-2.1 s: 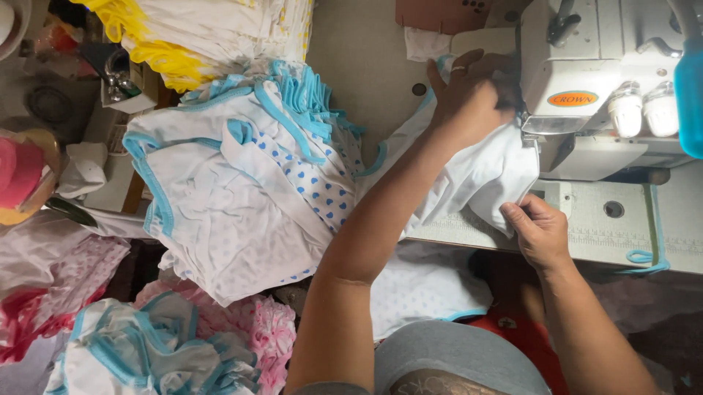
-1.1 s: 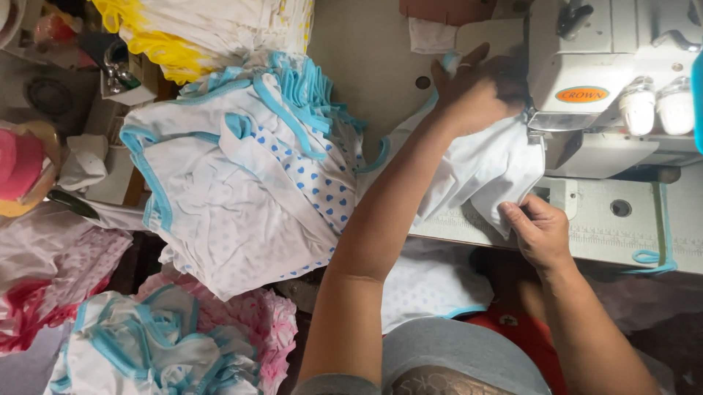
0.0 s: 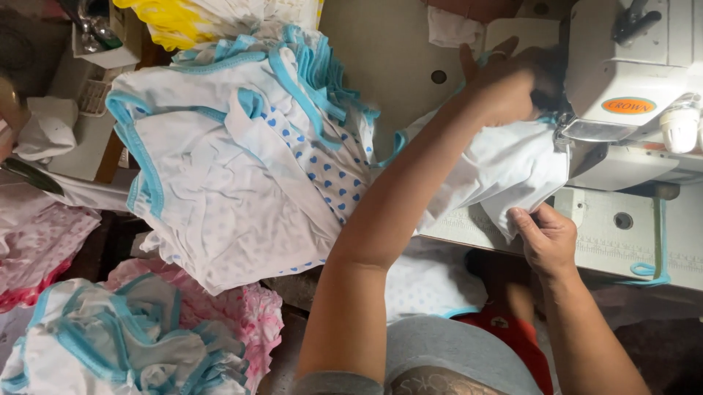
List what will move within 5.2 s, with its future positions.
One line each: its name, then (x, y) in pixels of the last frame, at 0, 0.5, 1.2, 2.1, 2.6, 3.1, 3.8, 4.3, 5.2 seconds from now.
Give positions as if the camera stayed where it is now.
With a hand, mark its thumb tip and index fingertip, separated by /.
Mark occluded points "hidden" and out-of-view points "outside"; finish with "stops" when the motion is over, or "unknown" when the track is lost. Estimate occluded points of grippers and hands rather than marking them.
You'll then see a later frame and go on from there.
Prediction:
white heart-print baby vest with blue trim: (500, 165) (499, 173) (478, 137) (477, 146) (482, 153) (488, 164) (483, 164) (485, 169) (502, 116)
left hand: (546, 113)/(564, 97) (525, 97)/(527, 109) (571, 189)/(562, 177) (522, 140)/(551, 124) (538, 158)/(548, 155) (559, 266)/(561, 256) (535, 255)/(541, 254) (556, 269)/(569, 272) (530, 81)/(546, 53)
right hand: (516, 212)/(513, 217) (512, 217)/(511, 222) (548, 179)/(564, 167) (604, 162)/(601, 173) (532, 213)/(542, 217) (610, 251)/(550, 248) (541, 242)/(529, 222) (540, 277)/(565, 238) (558, 178)/(554, 168)

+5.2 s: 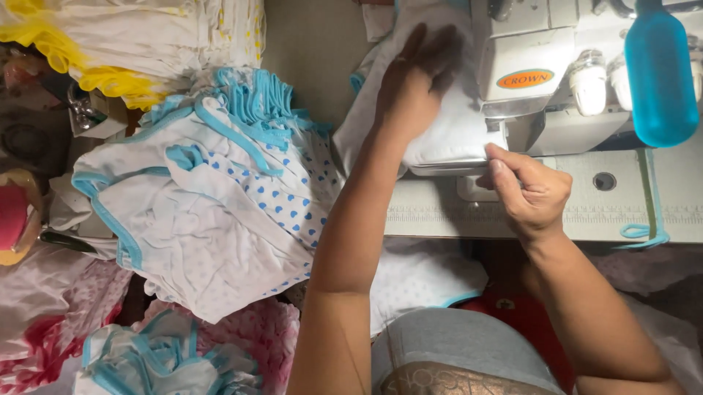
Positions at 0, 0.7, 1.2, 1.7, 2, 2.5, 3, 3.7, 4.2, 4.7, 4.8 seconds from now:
white heart-print baby vest with blue trim: (431, 110) (327, 63) (447, 188) (450, 190) (439, 180) (437, 195) (464, 293) (406, 285) stops
white heart-print baby vest with blue trim: (209, 228) (209, 228) (209, 228) (209, 228) (209, 228) (209, 228) (209, 228) (209, 228) (228, 229) (281, 354) outside
left hand: (453, 67)/(461, 36) (296, 112)/(301, 94) (464, 155)/(481, 138) (465, 123)/(478, 106) (460, 82)/(459, 61) (411, 152)/(413, 131) (404, 292)/(416, 271) (180, 251)/(174, 234) (108, 212)/(94, 221) outside outside
right hand: (497, 162)/(492, 152) (506, 194)/(503, 180) (479, 192)/(474, 189) (490, 207)/(494, 198) (485, 186)/(488, 172) (496, 199)/(506, 196) (539, 325)/(515, 292) (329, 287)/(324, 279) (214, 154)/(212, 149) (350, 273)/(334, 248) (352, 283)/(335, 245)

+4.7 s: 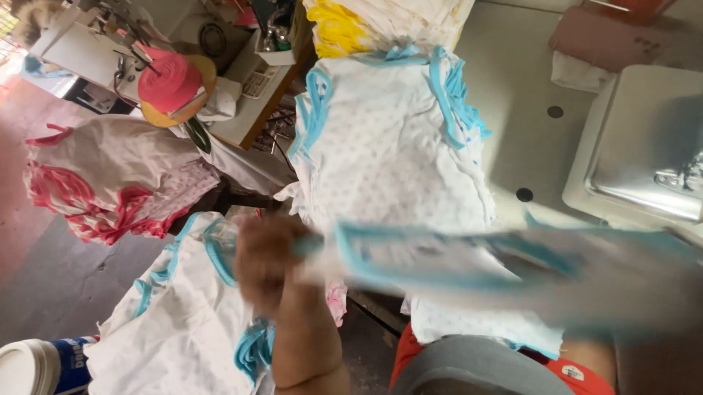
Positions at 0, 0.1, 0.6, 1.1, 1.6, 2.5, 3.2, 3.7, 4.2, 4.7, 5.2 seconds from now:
white heart-print baby vest with blue trim: (494, 269) (534, 328) (400, 192) (387, 187) (394, 192) (395, 196) (565, 218) (562, 226) (555, 214) (564, 209) (587, 206)
left hand: (309, 254)/(299, 260) (327, 314)/(308, 324) (360, 166)/(356, 157) (459, 210)/(453, 203) (488, 187)/(481, 180) (479, 177)/(476, 171) (679, 170)/(691, 152) (665, 185)/(682, 158) (678, 200)/(681, 194) (688, 190)/(678, 180) (672, 150)/(659, 148)
right hand: (546, 238)/(542, 210) (575, 239)/(563, 203) (507, 135)/(501, 132) (466, 191)/(470, 185) (483, 187)/(482, 185) (484, 233)/(495, 223) (610, 289)/(627, 281) (632, 231)/(631, 233) (610, 261)/(603, 269) (626, 254)/(619, 261) (640, 237)/(635, 247)

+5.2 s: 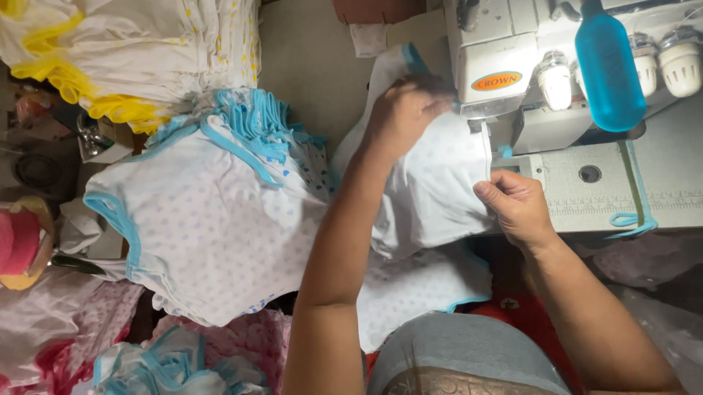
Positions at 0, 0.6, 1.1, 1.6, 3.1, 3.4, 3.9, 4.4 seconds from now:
white heart-print baby vest with blue trim: (428, 176) (429, 170) (426, 177) (412, 163) (415, 167) (415, 168) (413, 166) (420, 166)
left hand: (451, 105)/(443, 106) (425, 84)/(450, 50) (448, 98)/(446, 103) (444, 137)/(445, 118) (437, 116)/(452, 105) (437, 116)/(454, 105) (437, 116)/(454, 105) (446, 114)/(457, 103)
right hand: (481, 185)/(482, 194) (474, 191)/(477, 197) (475, 188)/(481, 196) (472, 154)/(477, 152) (502, 130)/(513, 155) (503, 130)/(508, 150) (525, 130)/(531, 147) (473, 172)/(493, 180)

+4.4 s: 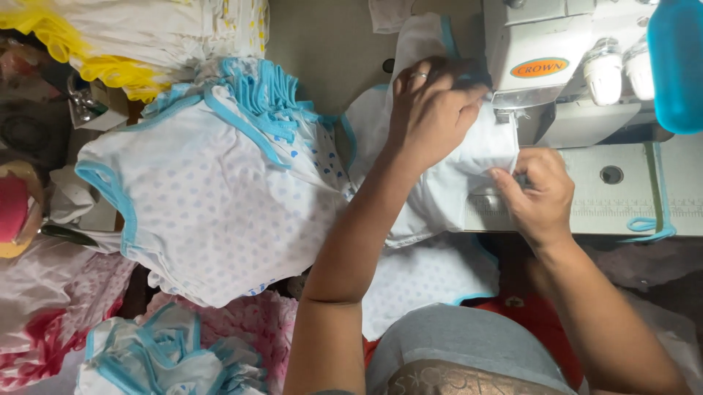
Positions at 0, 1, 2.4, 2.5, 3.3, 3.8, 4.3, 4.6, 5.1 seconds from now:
white heart-print baby vest with blue trim: (439, 159) (443, 163) (434, 64) (429, 67) (440, 184) (466, 192) (456, 178) (449, 126) (553, 214)
left hand: (475, 105)/(487, 93) (500, 252)/(501, 247) (377, 37)/(366, 16) (371, 64)/(361, 46) (464, 145)/(485, 130) (487, 133)/(498, 107) (476, 98)/(474, 86) (436, 57)/(449, 20) (516, 229)/(528, 204)
right hand: (495, 169)/(517, 179) (508, 224)/(504, 209) (523, 184)/(533, 154) (535, 184)/(548, 154) (481, 181)/(477, 176) (510, 210)/(515, 192) (500, 187)/(503, 172) (463, 172)/(464, 148) (613, 207)/(622, 187)

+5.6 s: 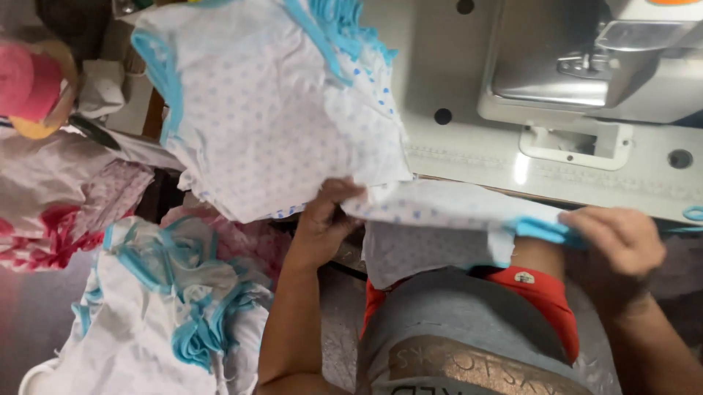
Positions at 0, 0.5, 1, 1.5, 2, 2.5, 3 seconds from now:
white heart-print baby vest with blue trim: (461, 211) (422, 229) (409, 246) (406, 242) stops
white heart-print baby vest with blue trim: (280, 115) (280, 115) (280, 115) (280, 122) (264, 122) (260, 134) (411, 124)
left hand: (362, 216)/(366, 194) (394, 227)/(367, 221) (367, 211)/(369, 210) (329, 85)/(329, 78) (311, 48)/(312, 48) (316, 44)/(311, 41) (521, 42)/(532, 1)
right hand: (564, 222)/(558, 220) (462, 226)/(476, 238) (463, 231)/(472, 223) (353, 54)/(365, 50) (362, 27)/(354, 34) (353, 41)/(350, 48) (494, 155)/(514, 171)

